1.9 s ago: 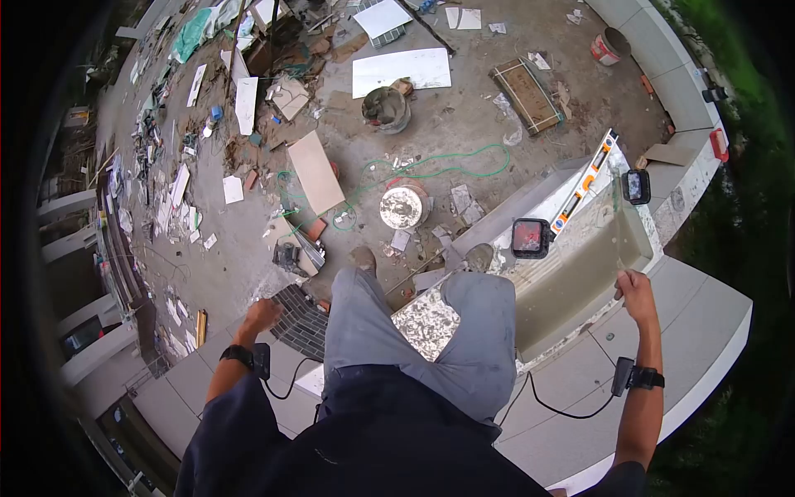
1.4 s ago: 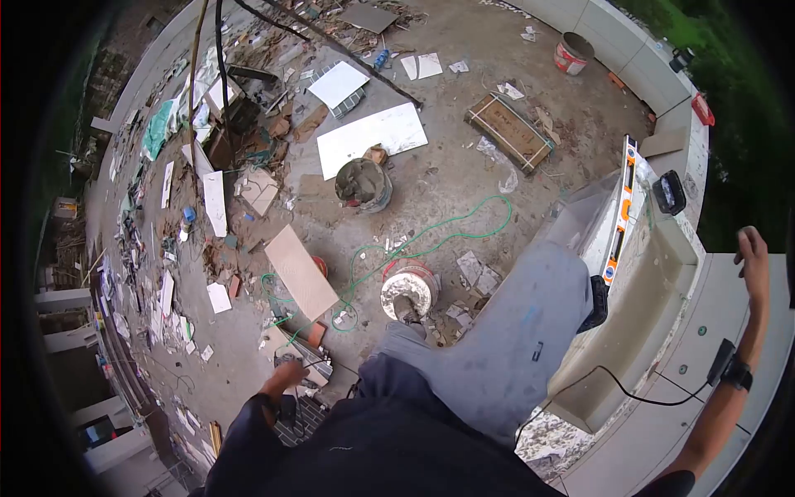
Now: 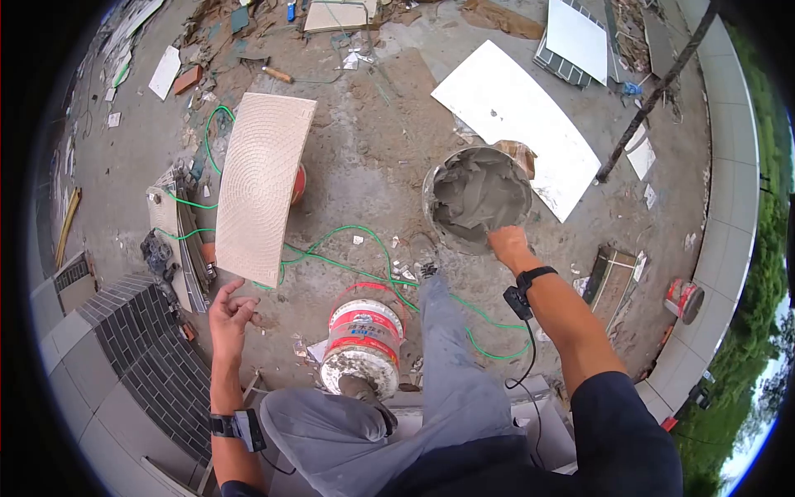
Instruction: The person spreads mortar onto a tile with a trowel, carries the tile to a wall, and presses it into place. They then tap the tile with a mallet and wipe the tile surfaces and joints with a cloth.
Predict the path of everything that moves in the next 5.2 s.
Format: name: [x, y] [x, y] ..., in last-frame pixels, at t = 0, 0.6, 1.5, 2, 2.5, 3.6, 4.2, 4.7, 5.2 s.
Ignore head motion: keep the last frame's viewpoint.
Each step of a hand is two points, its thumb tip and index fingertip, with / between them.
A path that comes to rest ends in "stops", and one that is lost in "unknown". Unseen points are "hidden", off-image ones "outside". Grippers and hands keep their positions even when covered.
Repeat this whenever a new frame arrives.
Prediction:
trowel with red handle: [486, 229] [509, 184] [469, 231] [336, 223] [344, 215] [475, 214] [444, 214] [271, 199] [259, 238]
left hand: [252, 304]/[243, 281] [277, 342]/[274, 327] [257, 347]/[255, 346] [243, 348]/[246, 340] [245, 372]/[244, 364] [318, 320]/[308, 304] [302, 324]/[291, 311] [281, 333]/[274, 321] [273, 341]/[267, 330]
right hand: [497, 242]/[498, 241] [520, 205]/[520, 204] [480, 254]/[486, 251] [345, 288]/[358, 273] [338, 281]/[349, 271] [485, 224]/[485, 221] [457, 267]/[471, 257] [269, 246]/[276, 233] [255, 247]/[268, 243]

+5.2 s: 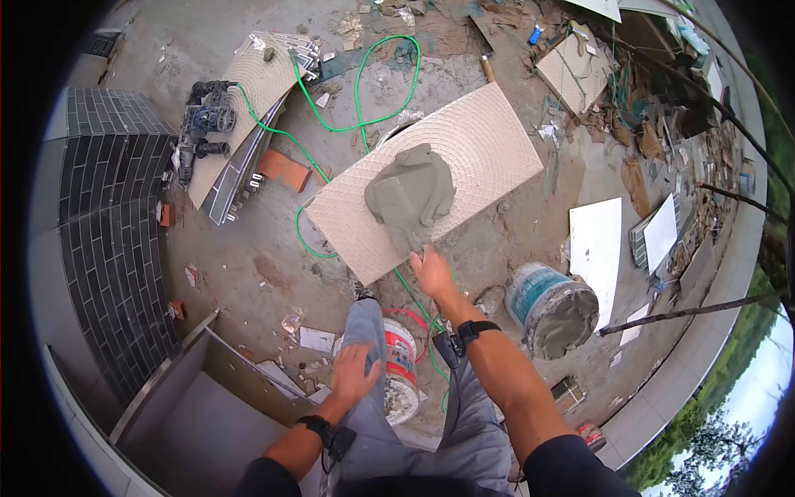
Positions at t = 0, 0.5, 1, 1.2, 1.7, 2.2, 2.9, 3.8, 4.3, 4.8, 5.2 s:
trowel with red handle: [405, 234] [410, 235] [458, 218] [416, 263] [428, 260] [541, 209] [492, 223] [439, 243] [468, 228] [432, 280] [340, 287]
left hand: [379, 365]/[371, 347] [369, 364]/[362, 348] [360, 358]/[354, 343] [368, 356]/[362, 342] [375, 354]/[369, 340] [390, 353]/[385, 340] [397, 352]/[392, 339] [393, 355]/[385, 344] [386, 359]/[379, 347] [367, 358]/[360, 346] [350, 358]/[342, 345]
right hand: [417, 252]/[428, 256] [415, 254]/[418, 255] [460, 235]/[460, 241] [427, 284]/[439, 277] [437, 275]/[446, 267] [541, 231]/[546, 234] [504, 245]/[507, 239] [452, 261]/[457, 255] [477, 251]/[478, 258] [457, 294]/[464, 284] [361, 297]/[369, 286]

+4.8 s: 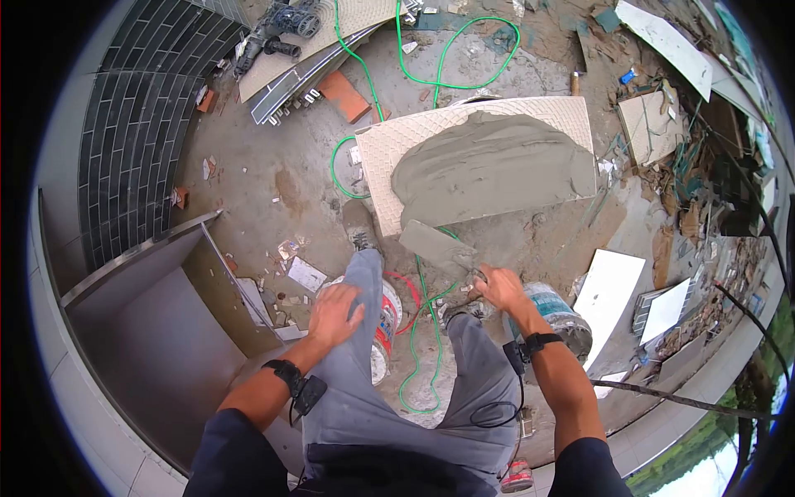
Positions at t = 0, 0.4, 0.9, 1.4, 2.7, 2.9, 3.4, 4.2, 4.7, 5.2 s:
trowel with red handle: [455, 256] [358, 227] [428, 229] [433, 251] [448, 196] [528, 158] [581, 163] [593, 98] [432, 100] [375, 121]
left hand: [361, 309]/[358, 293] [344, 301]/[341, 285] [354, 312]/[353, 298] [355, 313]/[353, 301] [335, 283]/[335, 269] [346, 276]/[347, 262] [413, 290]/[410, 277] [403, 284]/[399, 272] [378, 279]/[374, 267] [355, 281]/[351, 270]
right hand: [475, 279]/[484, 273] [377, 244]/[389, 238] [446, 241]/[447, 251] [453, 281]/[463, 271] [461, 221]/[477, 220] [534, 186]/[547, 188] [597, 185]/[605, 185] [603, 104]/[606, 115] [446, 104]/[447, 119] [382, 129]/[397, 136]

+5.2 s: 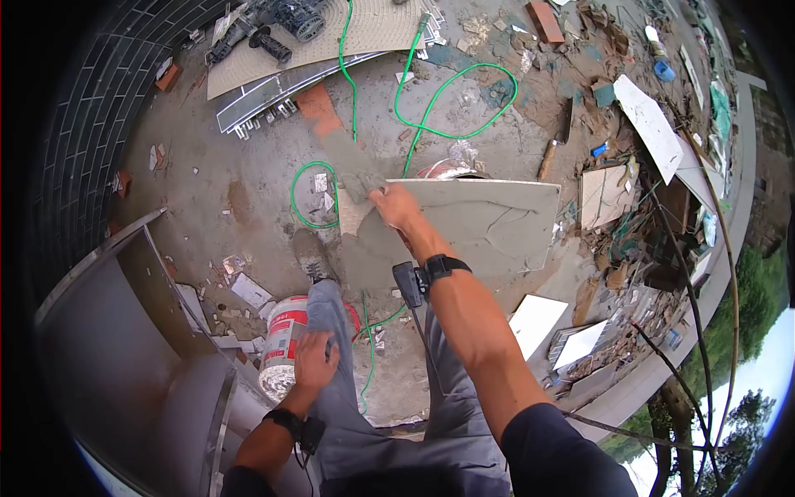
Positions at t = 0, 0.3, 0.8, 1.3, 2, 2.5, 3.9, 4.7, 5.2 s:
trowel with red handle: [364, 180] [433, 262] [426, 236] [386, 231] [326, 233] [389, 276] [328, 257] [377, 305] [386, 285]
left hand: [334, 347]/[329, 335] [334, 351]/[329, 339] [336, 353]/[332, 342] [320, 347]/[316, 334] [307, 353]/[304, 339] [330, 362]/[326, 348] stops
right hand: [371, 194]/[383, 201] [442, 274]/[440, 285] [440, 258]/[453, 252] [398, 248]/[397, 260] [332, 260]/[349, 262] [408, 296]/[416, 299] [340, 277]/[358, 273] [394, 333]/[408, 324] [400, 319]/[417, 309]

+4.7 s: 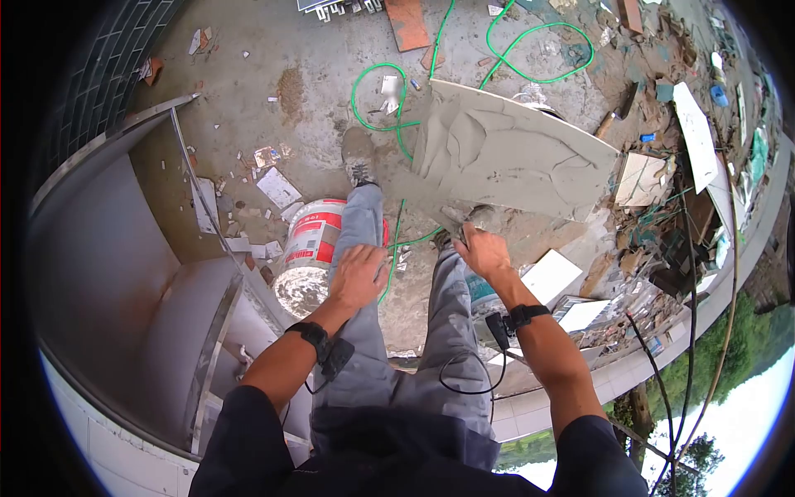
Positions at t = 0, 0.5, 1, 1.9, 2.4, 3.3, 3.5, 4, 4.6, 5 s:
trowel with red handle: [442, 210] [464, 187] [418, 162] [598, 195] [592, 208] [564, 219] [552, 234] [448, 219] [564, 238] [539, 246]
left hand: [385, 268]/[383, 254] [385, 266]/[385, 251] [378, 261]/[378, 247] [416, 273]/[416, 260] [440, 291]/[438, 279] [421, 301]/[419, 289] [385, 302]/[384, 293] [375, 308]/[373, 298] [430, 330]/[432, 316] [438, 323]/[440, 310]
right hand: [456, 243]/[470, 236] [476, 224]/[491, 219] [423, 196]/[440, 194] [602, 220]/[605, 226] [605, 233]/[597, 234] [573, 248]/[573, 251] [562, 254]/[554, 255] [462, 249]/[468, 248] [568, 262]/[564, 265] [543, 269]/[536, 267]

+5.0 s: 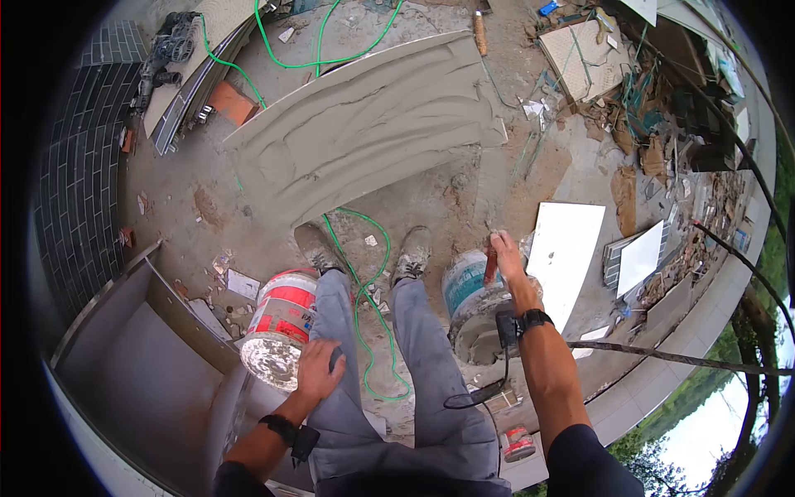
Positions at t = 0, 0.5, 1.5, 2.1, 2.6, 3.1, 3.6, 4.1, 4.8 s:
large beige rectangular tile: [370, 124] [370, 124] [370, 124] [362, 129] [357, 170] [319, 111] [339, 107] [85, 357] hidden
trowel with red handle: [492, 209] [383, 232] [514, 363] [498, 343] [498, 343] [498, 343] hidden hidden hidden
left hand: [341, 360]/[337, 345] [344, 358]/[339, 344] [288, 301]/[282, 293] [252, 218]/[264, 219] [213, 248]/[232, 250] [159, 192]/[181, 174] [206, 174]/[217, 166] unknown
right hand: [492, 234]/[488, 236] [398, 258]/[405, 250] [494, 395]/[511, 387] [509, 111]/[510, 128] [539, 161]/[532, 177] [560, 53]/[548, 59] [577, 52]/[555, 62] unknown

